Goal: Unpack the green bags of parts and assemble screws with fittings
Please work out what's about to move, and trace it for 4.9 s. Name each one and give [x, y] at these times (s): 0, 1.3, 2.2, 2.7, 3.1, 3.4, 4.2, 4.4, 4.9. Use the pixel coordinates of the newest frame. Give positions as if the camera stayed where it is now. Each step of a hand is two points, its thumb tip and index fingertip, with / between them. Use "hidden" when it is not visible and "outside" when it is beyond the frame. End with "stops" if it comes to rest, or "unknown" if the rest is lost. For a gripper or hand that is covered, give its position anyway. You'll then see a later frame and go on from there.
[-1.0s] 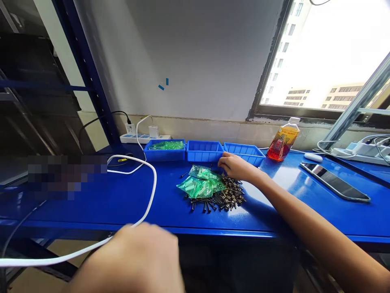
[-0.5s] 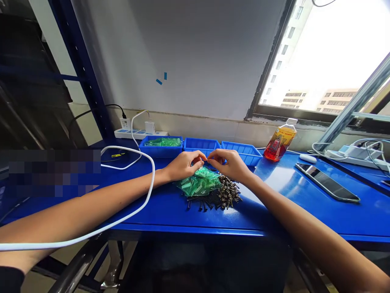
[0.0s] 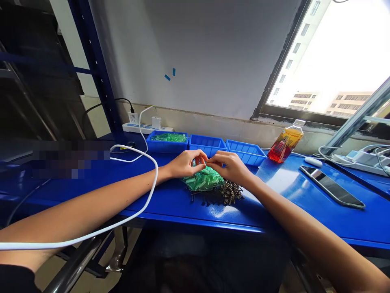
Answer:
small black screw: [206, 162] [207, 160] [208, 160] [208, 160] [208, 159] [208, 159] [254, 137] [256, 140] [256, 146]
left hand: [206, 166]/[206, 164] [207, 165]/[207, 160] [207, 162]/[205, 162] [206, 165]/[206, 160] [206, 161]/[205, 161] [205, 161]/[204, 161] [182, 152]/[185, 153] [183, 155]/[186, 154] [187, 157]/[194, 156]
right hand: [208, 164]/[208, 167] [210, 162]/[210, 164] [210, 161]/[208, 161] [210, 160]/[209, 162] [210, 160]/[209, 162] [210, 160]/[209, 162] [255, 138]/[255, 141] [258, 140]/[257, 142] [258, 144]/[256, 146]

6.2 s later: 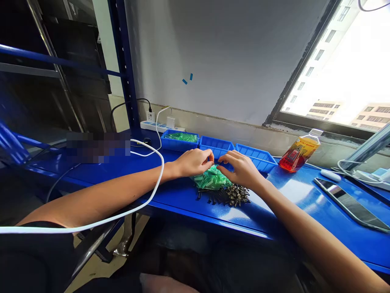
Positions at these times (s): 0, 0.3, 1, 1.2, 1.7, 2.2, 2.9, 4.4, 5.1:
small black screw: [216, 164] [216, 164] [216, 163] [216, 163] [216, 162] [217, 161] [219, 158] [228, 152] [218, 160]
left hand: [211, 164]/[211, 164] [213, 165]/[213, 166] [210, 166]/[212, 164] [210, 165]/[212, 164] [209, 164]/[211, 164] [210, 162]/[213, 162] [217, 160]/[218, 161] [213, 156]/[215, 157] [217, 162]/[217, 160]
right hand: [217, 166]/[218, 165] [217, 166]/[218, 168] [218, 164]/[218, 165] [218, 164]/[218, 165] [218, 164]/[218, 165] [219, 163]/[218, 164] [222, 159]/[220, 161] [229, 154]/[227, 157] [220, 160]/[220, 165]

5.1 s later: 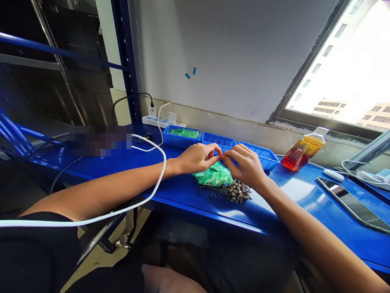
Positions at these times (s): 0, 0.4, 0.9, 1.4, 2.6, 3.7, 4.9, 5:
small black screw: [221, 156] [219, 155] [221, 154] [224, 155] [226, 160] [226, 163] hidden hidden
left hand: [220, 159]/[220, 157] [216, 156]/[219, 154] [220, 158]/[217, 155] [222, 160]/[216, 158] [224, 172]/[213, 169] [222, 172]/[217, 171] [218, 166]/[214, 164] [219, 166]/[215, 163]
right hand: [223, 156]/[222, 161] [222, 156]/[220, 159] [224, 154]/[222, 156] [227, 153]/[228, 156] [231, 163]/[231, 167] [230, 163]/[229, 168] [223, 161]/[216, 157] [223, 161]/[216, 156]

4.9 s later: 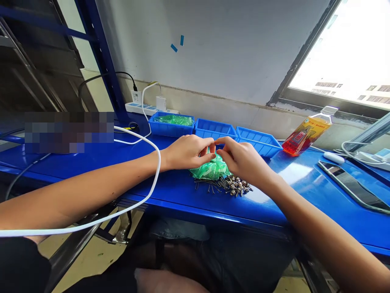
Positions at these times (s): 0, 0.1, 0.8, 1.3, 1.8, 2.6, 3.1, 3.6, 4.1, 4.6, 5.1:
small black screw: hidden hidden [216, 147] hidden hidden hidden [222, 148] [218, 155] [219, 155] [222, 155] [224, 153]
left hand: [214, 156]/[211, 155] [216, 156]/[212, 153] [227, 160]/[210, 174] [227, 166]/[209, 177] [226, 167]/[210, 175] [228, 161]/[208, 176] [228, 156]/[212, 172] [230, 158]/[213, 175] [230, 158]/[211, 175] [228, 155]/[211, 176] [228, 151]/[215, 170]
right hand: [220, 150]/[212, 146] [220, 151]/[212, 145] [227, 148]/[214, 147] [222, 153]/[213, 157] [222, 156]/[212, 160] [226, 149]/[213, 146] [225, 147]/[229, 149] [220, 147]/[222, 153] [221, 149]/[224, 155] [223, 147]/[225, 153] [222, 146]/[227, 155]

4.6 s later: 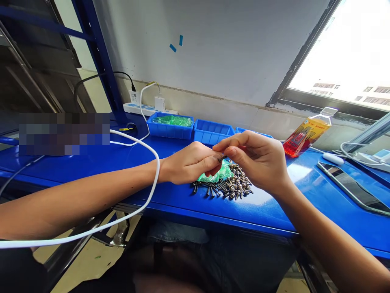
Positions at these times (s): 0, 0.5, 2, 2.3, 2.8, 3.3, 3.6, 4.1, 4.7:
left hand: [229, 158]/[210, 178] [229, 154]/[214, 172] [227, 151]/[211, 169] [228, 152]/[212, 169] [228, 152]/[213, 167] [227, 152]/[212, 167] [228, 147]/[219, 158] [227, 153]/[217, 164] [227, 150]/[215, 162]
right hand: [223, 149]/[225, 155] [222, 148]/[227, 157] [217, 163]/[222, 171] [217, 164]/[221, 172] [216, 165]/[220, 170] [216, 166]/[220, 170] [219, 160]/[224, 169] [219, 164]/[220, 169] [217, 171]/[212, 165]

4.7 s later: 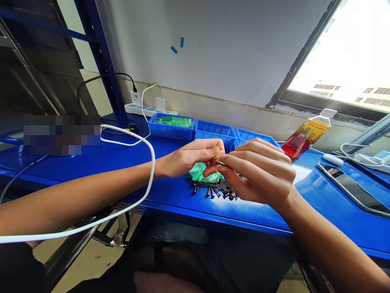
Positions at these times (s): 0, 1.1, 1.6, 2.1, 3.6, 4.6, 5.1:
left hand: [227, 150]/[216, 163] [231, 149]/[216, 162] [231, 145]/[216, 159] [231, 144]/[219, 158] [231, 140]/[217, 157] [233, 141]/[218, 157] [234, 146]/[219, 159]

